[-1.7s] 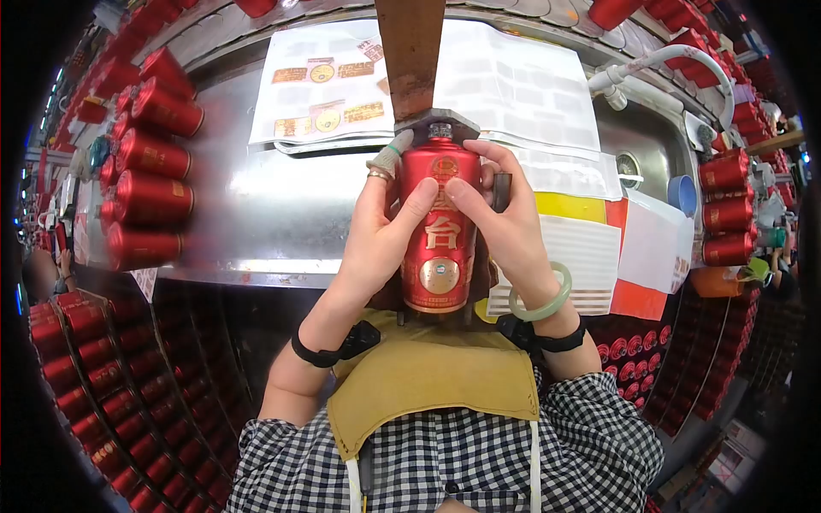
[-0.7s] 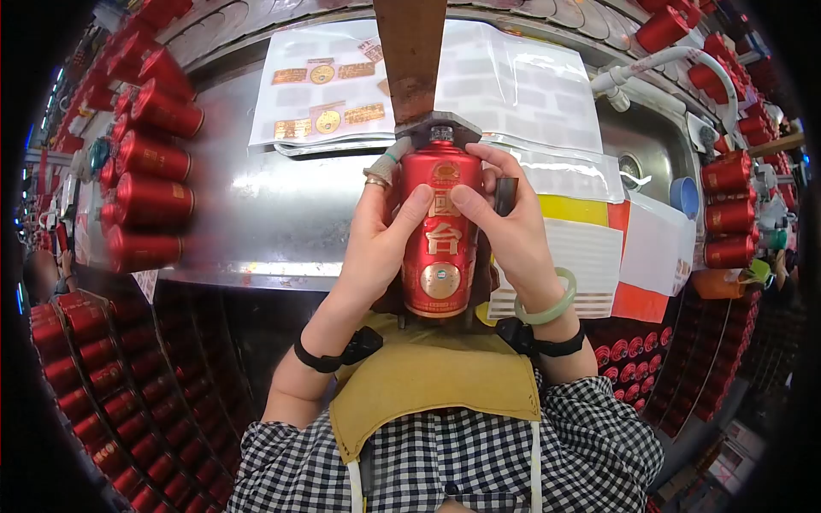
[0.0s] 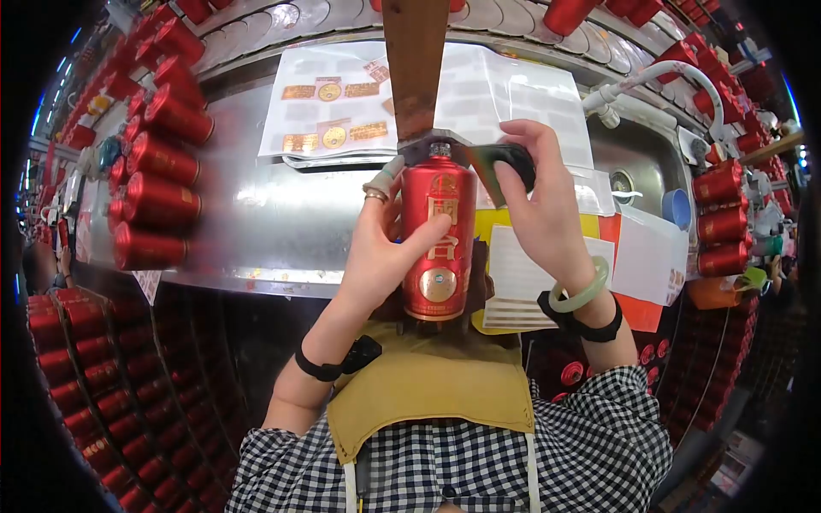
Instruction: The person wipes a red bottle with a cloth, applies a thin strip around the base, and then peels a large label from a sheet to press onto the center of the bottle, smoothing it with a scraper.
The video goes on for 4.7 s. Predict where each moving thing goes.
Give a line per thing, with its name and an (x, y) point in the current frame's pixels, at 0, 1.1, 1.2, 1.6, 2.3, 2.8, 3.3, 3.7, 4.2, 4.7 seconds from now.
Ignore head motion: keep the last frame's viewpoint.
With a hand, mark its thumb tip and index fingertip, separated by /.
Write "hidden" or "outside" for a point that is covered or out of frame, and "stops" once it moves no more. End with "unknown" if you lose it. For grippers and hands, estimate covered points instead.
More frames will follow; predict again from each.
dark flat scraper: (502, 168) (495, 238) (495, 237) (494, 236) (495, 237) (494, 226) (498, 232) (495, 218) (505, 196) (497, 183)
left hand: (441, 215)/(406, 163) (428, 237)/(406, 182) (430, 239)/(406, 181) (437, 238)/(407, 183) (432, 231)/(407, 177) (433, 212)/(407, 164) (427, 215)/(405, 163) (400, 198)/(405, 166) (434, 194)/(419, 164) (434, 178)/(423, 163)
right hand: (500, 164)/(503, 124) (449, 244)/(469, 187) (451, 240)/(470, 186) (450, 237)/(468, 187) (450, 233)/(466, 187) (464, 215)/(469, 185) (458, 247)/(470, 188) (498, 216)/(504, 178) (515, 189)/(504, 164) (452, 188)/(463, 156)

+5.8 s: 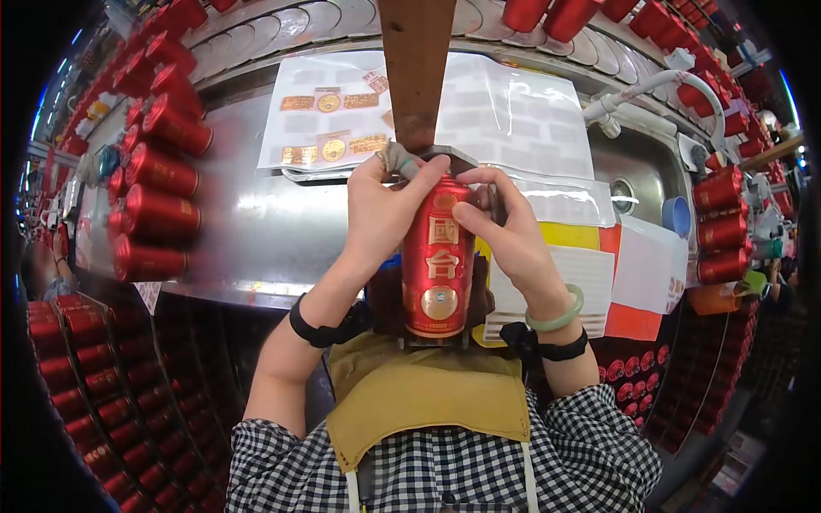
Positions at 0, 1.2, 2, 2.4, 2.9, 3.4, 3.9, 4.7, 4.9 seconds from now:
dark flat scraper: (495, 204) (419, 353) (480, 226) (515, 144) (521, 165) (526, 183) (530, 199) (488, 216) (474, 220)
left hand: (446, 172)/(428, 179) (378, 230)/(405, 208) (361, 226)/(402, 209) (442, 281)/(457, 218) (374, 203)/(401, 173) (369, 241)/(408, 214) (459, 318)/(466, 253) (412, 311)/(406, 248) (344, 295)/(355, 215)
right hand: (454, 209)/(458, 182) (455, 347)/(431, 354) (437, 316)/(411, 312) (521, 149)/(520, 124) (441, 268)/(420, 260) (455, 292)/(444, 303) (533, 197)/(542, 180) (492, 229)/(492, 211) (405, 315)/(385, 301)

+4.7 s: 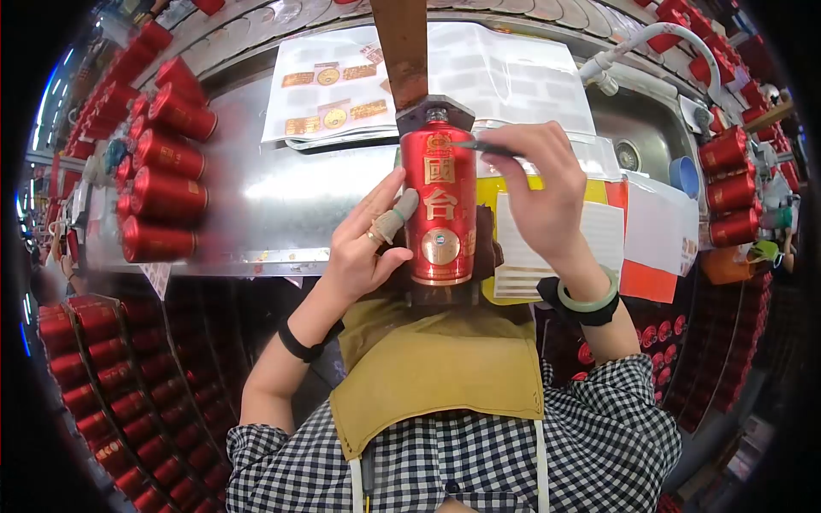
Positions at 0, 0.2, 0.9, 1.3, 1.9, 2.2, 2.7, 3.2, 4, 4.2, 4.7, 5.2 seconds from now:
dark flat scraper: (486, 147) (472, 152) (433, 167) (431, 252) (443, 262) (444, 271) (466, 252) (454, 257) (526, 174) hidden hidden hidden
small gold square decal: (494, 154) (494, 154) (494, 154) (494, 154) (494, 154) (494, 154) (494, 154) (494, 154) (494, 154) (507, 155) (597, 157) hidden
left hand: (418, 254)/(408, 193) (345, 234)/(357, 165) (438, 272)/(395, 203) (450, 268)/(401, 198) (438, 263)/(402, 197) (438, 263)/(404, 196) (450, 272)/(408, 205) (449, 271)/(395, 203) (449, 273)/(410, 207) (452, 276)/(401, 206) (455, 274)/(405, 204) (450, 279)/(377, 199)
right hand: (492, 163)/(488, 140) (410, 257)/(387, 241) (478, 169)/(460, 160) (462, 271)/(447, 264) (470, 281)/(455, 279) (469, 286)/(454, 287) (494, 254)/(475, 248) (478, 278)/(461, 268) (531, 168)/(517, 148) (525, 172)/(512, 147) (613, 155)/(621, 148) (622, 148)/(633, 152)

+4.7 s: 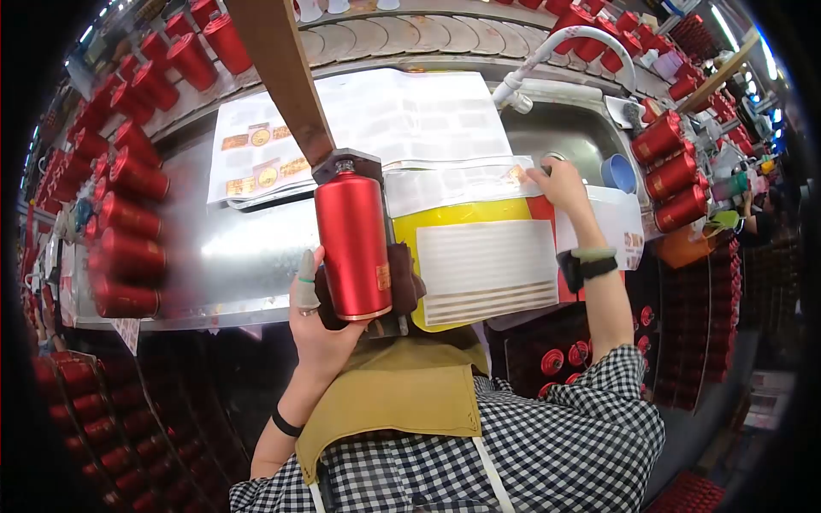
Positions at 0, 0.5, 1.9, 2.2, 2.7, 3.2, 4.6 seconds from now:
dark flat scraper: hidden hidden (387, 200) (384, 199) (390, 205) (393, 208) (367, 287)
small gold square decal: (516, 176) hidden (336, 227) (335, 225) (336, 227) (339, 235) (337, 228)
left hand: (377, 307)/(317, 250) (373, 312)/(298, 248) (349, 251)/(328, 206) (352, 251)/(324, 204) (351, 257)/(324, 203) (329, 241)/(315, 205) (337, 248)/(321, 205)
right hand: (532, 170)/(541, 161) (547, 160)/(559, 162) (344, 202)/(369, 196) (342, 200)/(369, 195) (352, 198)/(371, 200) (355, 202)/(373, 198) (365, 278)/(358, 257)

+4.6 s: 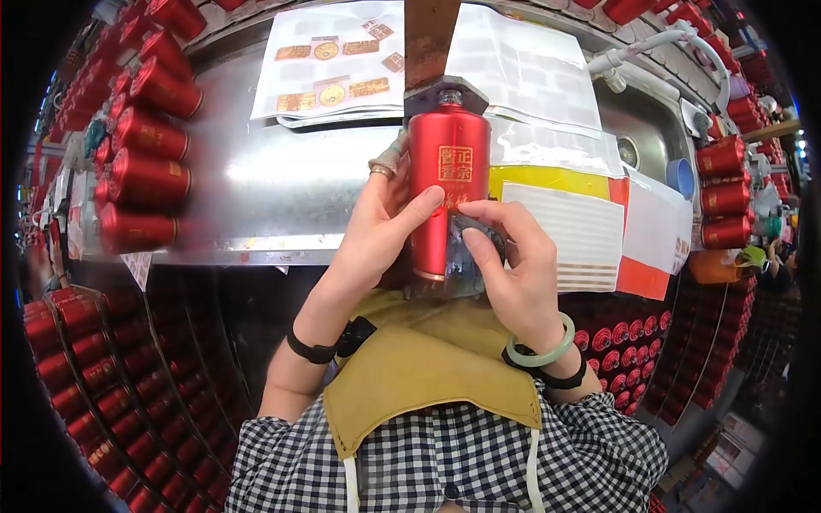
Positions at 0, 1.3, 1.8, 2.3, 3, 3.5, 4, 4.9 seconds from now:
dark flat scraper: (472, 246) (474, 251) (518, 186) (515, 186) (516, 158) (444, 236) (453, 183) (555, 55)
left hand: (442, 193)/(416, 137) (419, 171)/(410, 138) (437, 181)/(411, 131) (457, 197)/(415, 131) (458, 198)/(415, 130) (325, 159)/(341, 136) (337, 160)/(357, 142) (399, 137)/(417, 146)
right hand: (471, 235)/(468, 209) (475, 234)/(469, 211) (479, 178)/(485, 167) (468, 184)/(484, 173) (519, 152)/(524, 117) (452, 281)/(428, 275) (488, 182)/(458, 160) (573, 64)/(565, 35)

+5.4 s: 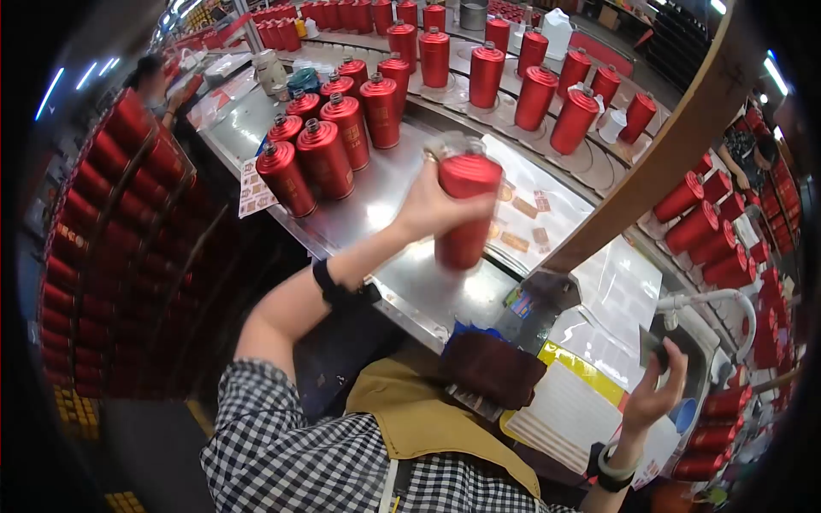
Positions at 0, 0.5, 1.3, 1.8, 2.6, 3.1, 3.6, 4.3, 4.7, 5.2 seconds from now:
red bottle with gold lettering: (466, 209) (423, 108) (413, 99) stops
dark flat scraper: (654, 349) (640, 380) (662, 254) (666, 238) (670, 214) (659, 387) hidden hidden (600, 392) (568, 343)
plain red bottle: (535, 99) (535, 99) (535, 99) (588, 121) (425, 153) (375, 211) (385, 209) stops
plain red bottle: (573, 122) (573, 122) (573, 122) (615, 127) (656, 209) outside (335, 504) (553, 375) (546, 354) (541, 349)
left hand: (492, 203)/(469, 152) (444, 104)/(422, 75) (496, 87)/(482, 41) (612, 133)/(594, 95) (453, 156)/(428, 114) (403, 210)/(370, 165) (503, 445)/(558, 389) (550, 324)/(537, 322) (515, 394)/(524, 307) (505, 394)/(522, 322)
right hand: (654, 357)/(665, 343) (643, 384)/(652, 374) (644, 260)/(657, 243) (639, 159)/(654, 125) (660, 222)/(673, 196) (638, 385)/(649, 354) (564, 429)/(598, 393) (549, 352)/(564, 329) (585, 380)/(587, 377) (566, 347)/(570, 341)

